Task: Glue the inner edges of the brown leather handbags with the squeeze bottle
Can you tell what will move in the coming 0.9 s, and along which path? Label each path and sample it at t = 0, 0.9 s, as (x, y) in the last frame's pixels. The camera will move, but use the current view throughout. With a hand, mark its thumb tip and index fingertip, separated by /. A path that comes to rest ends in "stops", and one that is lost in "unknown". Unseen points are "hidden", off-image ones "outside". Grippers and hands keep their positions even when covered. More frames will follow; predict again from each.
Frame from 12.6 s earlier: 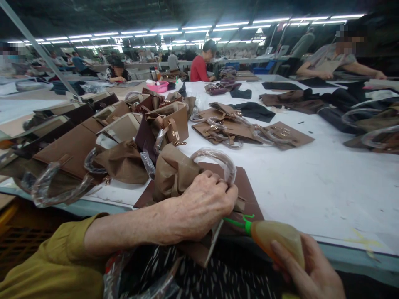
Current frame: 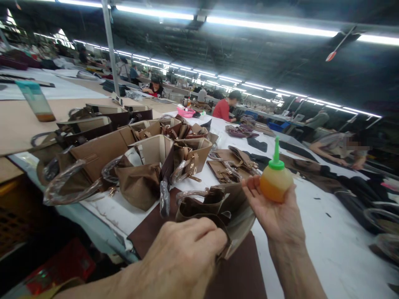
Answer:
glue squeeze bottle with green nozzle: (276, 181) (262, 217)
brown leather handbag with wrapped handles: (218, 220) (204, 235)
left hand: (211, 243)/(223, 249) (224, 227)/(208, 189)
right hand: (292, 181)/(263, 175) (273, 208)/(249, 207)

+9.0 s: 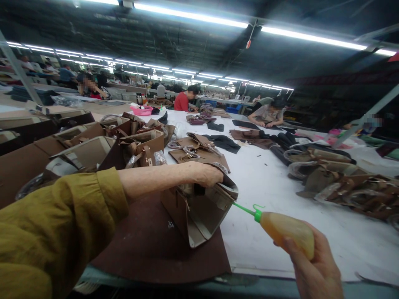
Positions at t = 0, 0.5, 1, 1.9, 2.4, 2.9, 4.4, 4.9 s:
glue squeeze bottle with green nozzle: (286, 232) (280, 240) (274, 245) (256, 256) (250, 258) (251, 256) (249, 248) (245, 242)
brown leather handbag with wrapped handles: hidden (200, 206) (199, 206) (198, 207) (193, 209) (183, 217) (180, 227) (178, 233)
right hand: (284, 235)/(294, 222) (280, 241)/(288, 228) (273, 245)/(282, 233) (255, 260)/(265, 247) (248, 260)/(258, 248) (253, 255)/(259, 248) (250, 243)/(252, 239) (245, 239)/(251, 235)

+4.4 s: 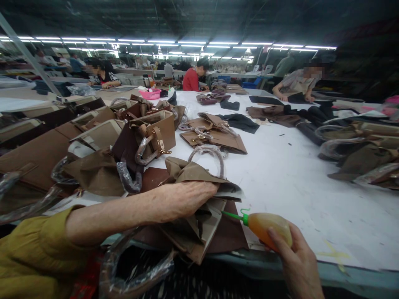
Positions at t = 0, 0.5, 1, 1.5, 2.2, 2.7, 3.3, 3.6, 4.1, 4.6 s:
glue squeeze bottle with green nozzle: (269, 229) (265, 223) (269, 234) (268, 248) (267, 239) (270, 252) (266, 245) (271, 257) (270, 276) (270, 277)
brown leather handbag with wrapped handles: (195, 206) (193, 212) (188, 217) (188, 220) stops
left hand: (197, 202)/(212, 195) (192, 210)/(208, 203) (186, 215)/(208, 208) (184, 221)/(207, 212) (182, 222)/(206, 214) (181, 224)/(205, 216) (181, 225)/(206, 217) (182, 225)/(205, 216) (183, 223)/(204, 214) (184, 223)/(205, 213)
right hand: (272, 226)/(273, 221) (266, 220)/(272, 216) (270, 226)/(273, 226) (270, 243)/(269, 237) (267, 235)/(274, 231) (270, 248)/(275, 243) (266, 240)/(274, 237) (272, 253)/(273, 246) (274, 277)/(270, 261) (271, 275)/(271, 262)

